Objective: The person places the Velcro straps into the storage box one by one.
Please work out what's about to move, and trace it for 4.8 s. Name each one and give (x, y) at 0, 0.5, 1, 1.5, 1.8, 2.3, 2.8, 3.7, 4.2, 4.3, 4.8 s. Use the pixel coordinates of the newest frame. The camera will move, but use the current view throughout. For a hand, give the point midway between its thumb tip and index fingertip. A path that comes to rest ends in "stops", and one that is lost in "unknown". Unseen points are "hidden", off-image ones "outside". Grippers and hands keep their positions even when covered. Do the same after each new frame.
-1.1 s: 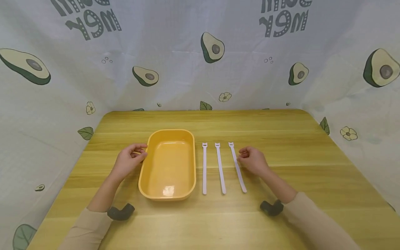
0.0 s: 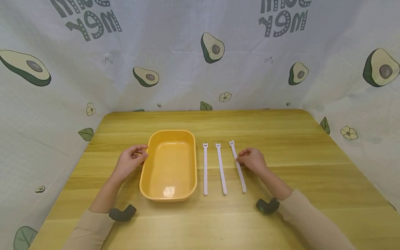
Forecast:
white Velcro strap: (239, 167) (236, 163) (225, 161) (214, 160) (204, 159) (187, 160) (172, 159) (162, 164) (161, 168) stops
right hand: (245, 159) (244, 154) (234, 153) (221, 152) (212, 151) (196, 151) (181, 150) (170, 156) (169, 161) stops

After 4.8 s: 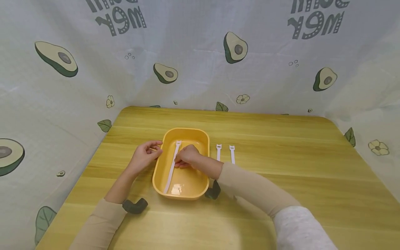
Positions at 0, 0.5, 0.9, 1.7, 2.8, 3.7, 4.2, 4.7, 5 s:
white Velcro strap: (233, 160) (233, 160) (233, 160) (233, 160) (233, 160) (244, 180) (243, 180) (240, 174) (235, 173)
right hand: (181, 161) (180, 161) (182, 157) (211, 149) (240, 155) (242, 163) (242, 161) (241, 156) (236, 153)

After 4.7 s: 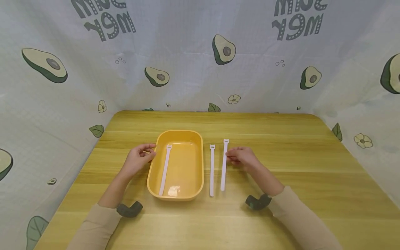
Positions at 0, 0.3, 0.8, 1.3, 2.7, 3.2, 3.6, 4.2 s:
white Velcro strap: (224, 165) (219, 163) (207, 161) (195, 160) (171, 163) (171, 167) stops
right hand: (234, 154) (228, 151) (216, 149) (203, 148) (180, 152) (180, 156) (181, 159) (181, 160)

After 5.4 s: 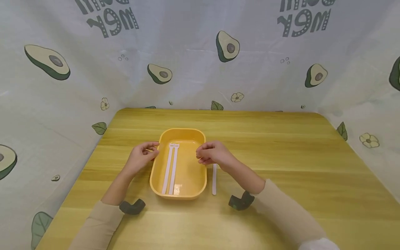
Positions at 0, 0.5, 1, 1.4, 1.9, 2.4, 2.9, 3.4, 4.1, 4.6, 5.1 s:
white Velcro strap: (214, 169) (214, 169) (214, 169) (214, 169) (217, 170) (218, 172) (217, 167) (209, 164) (190, 163) (180, 163) (171, 162)
right hand: (204, 154) (217, 157) (222, 158) (224, 158) (223, 161) (223, 161) (224, 155) (219, 150) (202, 149) (192, 149) (186, 150)

